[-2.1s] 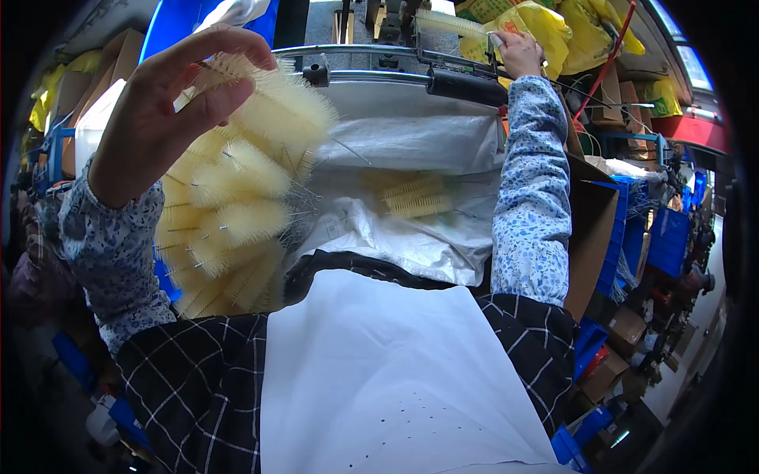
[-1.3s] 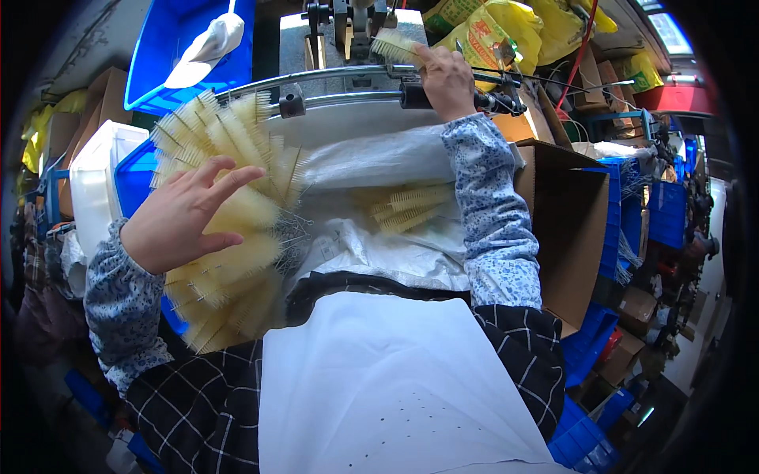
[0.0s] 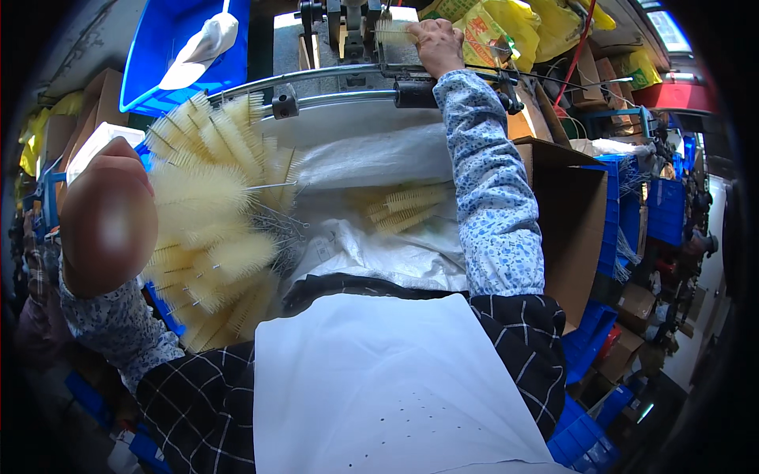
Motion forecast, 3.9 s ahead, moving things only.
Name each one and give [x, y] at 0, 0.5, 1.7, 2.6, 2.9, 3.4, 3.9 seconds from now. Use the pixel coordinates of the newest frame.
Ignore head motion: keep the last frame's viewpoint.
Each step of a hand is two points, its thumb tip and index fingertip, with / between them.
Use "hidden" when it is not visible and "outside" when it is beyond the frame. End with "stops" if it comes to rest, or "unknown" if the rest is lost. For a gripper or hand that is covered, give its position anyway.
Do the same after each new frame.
cream bottle brush: [400, 32] [409, 32] [371, 31] [407, 212] stops
cream bottle brush: [193, 197] [200, 200] [204, 204] [331, 165] [399, 44] [396, 39] [395, 29]
sliding machine carriage with black sleeve: [432, 94] [431, 94] [392, 93] [431, 92] stops
left hand: [143, 225]/[140, 197] [148, 229]/[155, 193] [155, 231]/[156, 193] [282, 195]/[304, 150] [251, 263]/[261, 211] [227, 280]/[242, 258] [214, 278]/[217, 245]
right hand: [420, 38]/[406, 28] [446, 53]/[458, 35] [413, 49]/[417, 35] [378, 173]/[344, 141] [406, 62]/[402, 43] [414, 49]/[404, 34] [425, 37]/[411, 21]

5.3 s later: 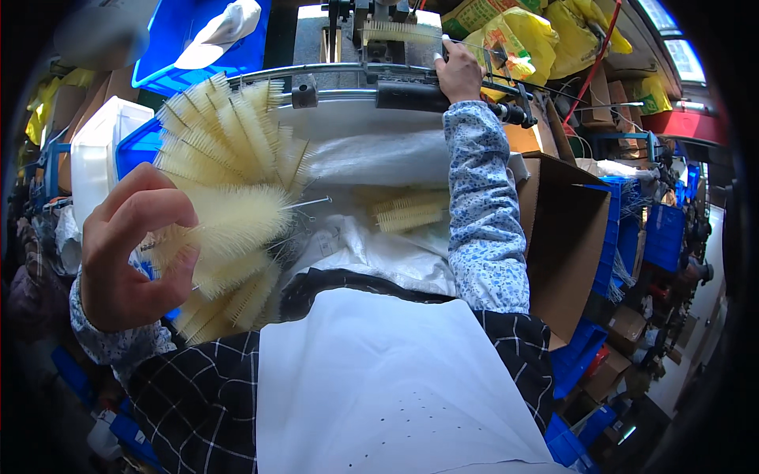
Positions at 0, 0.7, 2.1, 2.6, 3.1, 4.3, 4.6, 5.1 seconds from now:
cream bottle brush: [401, 32] [443, 126] [413, 195] [413, 195] [413, 195] [413, 195] hidden hidden
cream bottle brush: [225, 222] [288, 157] [418, 42] [431, 39] [385, 33] [464, 77] [431, 201] [431, 201]
cream bottle brush: hidden hidden [205, 161] [185, 159] [182, 161] [258, 163] [336, 162] [425, 45]
sliding machine carriage with black sleeve: [415, 96] [447, 103] [447, 103] [445, 103] [398, 95] [449, 102] stops
left hand: [183, 254]/[186, 217] [229, 158]/[241, 120] [178, 160]/[182, 126] [143, 171]/[145, 121] [141, 171]/[140, 121] [206, 162]/[217, 119] [289, 175]/[313, 138] [204, 235]/[217, 201]
right hand: [438, 55]/[445, 43] [508, 110]/[500, 87] [431, 50]/[420, 37] [462, 62]/[472, 46] [425, 53]/[433, 40] [517, 93]/[511, 81] [392, 172]/[359, 154] [453, 63]/[447, 48]

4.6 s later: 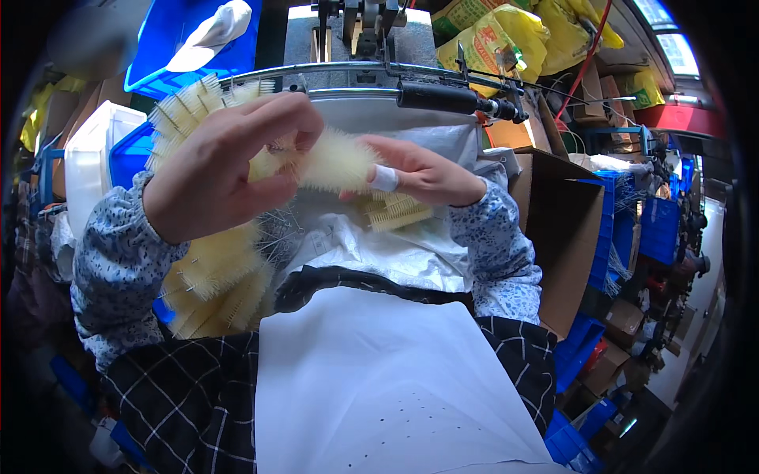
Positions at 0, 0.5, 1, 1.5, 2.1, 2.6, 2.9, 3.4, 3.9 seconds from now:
cream bottle brush: [324, 161] [412, 42] [407, 42] [415, 36] [368, 31] [373, 31] [426, 37] [440, 118] [405, 186]
cream bottle brush: hidden [216, 217] [196, 214] [175, 186] [170, 184] [184, 175] [195, 175] [276, 150] [406, 49]
sliding machine carriage with black sleeve: [438, 97] [438, 97] [438, 97] [430, 98] [380, 94] [385, 94] [440, 98] stops
left hand: [276, 173]/[298, 136] [196, 237]/[208, 203] [160, 225]/[161, 200] [124, 214]/[122, 167] [120, 209]/[112, 167] [123, 194]/[119, 145] [132, 193]/[135, 145] [213, 148]/[225, 109] [193, 184]/[203, 128]
right hand: [379, 167]/[345, 151] [438, 59]/[432, 44] [430, 53]/[427, 42] [444, 53]/[455, 29] [406, 51]/[412, 38] [412, 53]/[416, 42] [466, 53]/[467, 43] [502, 109]/[496, 84] [421, 66]/[414, 49]

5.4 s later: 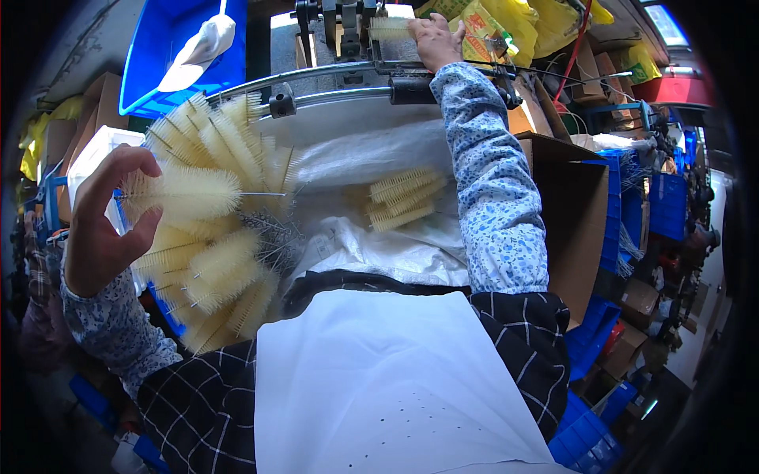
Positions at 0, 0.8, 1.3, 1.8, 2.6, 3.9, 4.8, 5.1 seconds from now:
cream bottle brush: [393, 28] [377, 28] [322, 31] [417, 27] [392, 217] hidden hidden hidden
cream bottle brush: [184, 194] [164, 196] [183, 184] [189, 177] [279, 166] [409, 29] [323, 28] [355, 28]
cream bottle brush: [225, 256] [225, 256] [225, 256] [225, 256] [225, 256] [173, 241] [168, 238] [170, 227]
sliding machine carriage with black sleeve: [427, 90] [398, 88] [334, 93] [437, 88] [429, 88] [430, 90] [328, 93] [373, 89]
left hand: [143, 217]/[147, 170] [126, 224]/[123, 174] [140, 215]/[146, 159] [141, 201]/[145, 152] [251, 199]/[257, 148] [140, 284]/[123, 259] [118, 286]/[104, 233] [115, 270]/[105, 217]
right hand: [421, 35]/[410, 20] [417, 48]/[423, 31] [367, 48]/[373, 30] [459, 35]/[459, 27] [327, 154]/[306, 139] [439, 40]/[440, 20] [366, 43]/[372, 29] [394, 43]/[399, 32]

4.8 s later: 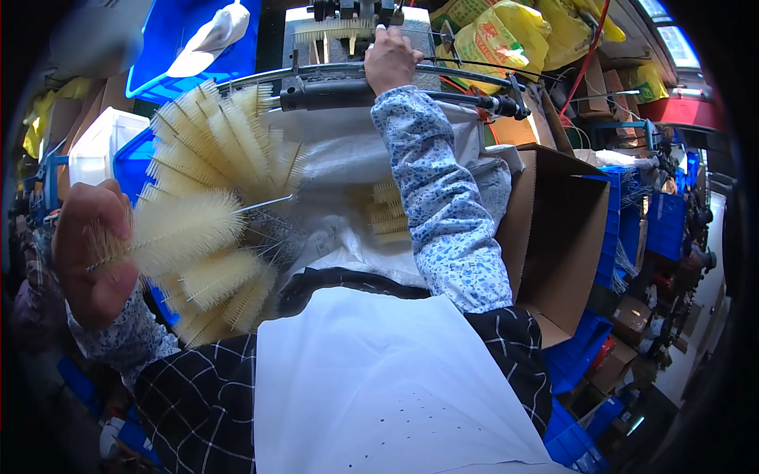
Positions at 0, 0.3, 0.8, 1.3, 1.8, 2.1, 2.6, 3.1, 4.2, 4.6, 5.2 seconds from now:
cream bottle brush: [334, 30] [365, 31] [420, 32] [402, 173] [402, 173] [402, 173] [402, 173] [402, 173] [402, 173] [402, 173] hidden
cream bottle brush: [178, 231] [180, 220] [218, 190] [325, 156] [402, 42] [402, 41] [404, 35] [415, 34] [407, 34] [427, 36] [379, 171]
cream bottle brush: hidden hidden hidden hidden [231, 169] [235, 165] [215, 170] [184, 188] [181, 180] [208, 155] [294, 119]
sliding machine carriage with black sleeve: [334, 94] [379, 93] [439, 95] [433, 97] [433, 97] [433, 97] [433, 97] [430, 96] [426, 96] [444, 97] [437, 97]
left hand: [126, 273]/[115, 223] [124, 258]/[117, 207] [145, 208]/[157, 155] [277, 176]/[286, 138] [215, 160]/[231, 119] [215, 169]/[227, 141] [179, 171]/[189, 143] [132, 198]/[138, 170] [129, 184]/[137, 153] [150, 142]/[162, 121] [240, 148]/[259, 93]
right hand: [375, 47]/[382, 34] [403, 49]/[409, 39] [484, 48]/[480, 41] [370, 161]/[349, 129] [424, 54]/[416, 40] [422, 53]/[413, 38] [425, 42]/[407, 29] [447, 56]/[457, 39] [441, 54]/[447, 40] [482, 51]/[479, 43] [340, 120]/[324, 103]

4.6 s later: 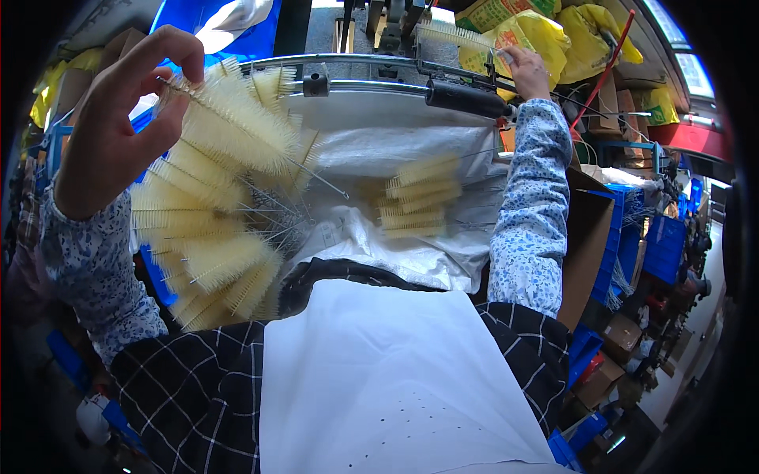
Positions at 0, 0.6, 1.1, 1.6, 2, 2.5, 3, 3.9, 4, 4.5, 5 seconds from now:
cream bottle brush: [455, 37] [410, 163] [410, 163] [410, 163] [410, 163] [410, 163] [410, 163] [410, 163] [410, 163] [410, 163] hidden
cream bottle brush: [237, 121] [326, 100] [437, 41] [433, 36] [448, 36] [428, 30] [367, 19] [453, 41] [444, 47] [496, 35] [428, 221]
cream bottle brush: hidden hidden [226, 118] [226, 118] [231, 122] [192, 101] [188, 76] [253, 94] [259, 104] [266, 113] [374, 118]
sliding machine carriage with black sleeve: [466, 100] [462, 98] [462, 98] [462, 98] [460, 98] [439, 93] [364, 82] [464, 98] stops
left hand: [171, 100]/[189, 77] [269, 121]/[298, 64] [202, 108]/[213, 72] [211, 108]/[226, 69] [211, 116]/[220, 93] [138, 82]/[155, 39] [120, 63]/outside [173, 74]/[203, 33] [184, 78]/[213, 40] [201, 88]/[227, 51] [335, 115]/[363, 77]
right hand: [509, 58]/[507, 50] [375, 107]/[358, 88] [458, 58]/[453, 43] [457, 45]/[443, 32] [473, 53]/[480, 35] [462, 57]/[471, 43] [405, 45]/[413, 29] [508, 69]/[501, 61] [500, 84]/[492, 77] [547, 78]/[541, 66] [406, 138]/[366, 131]

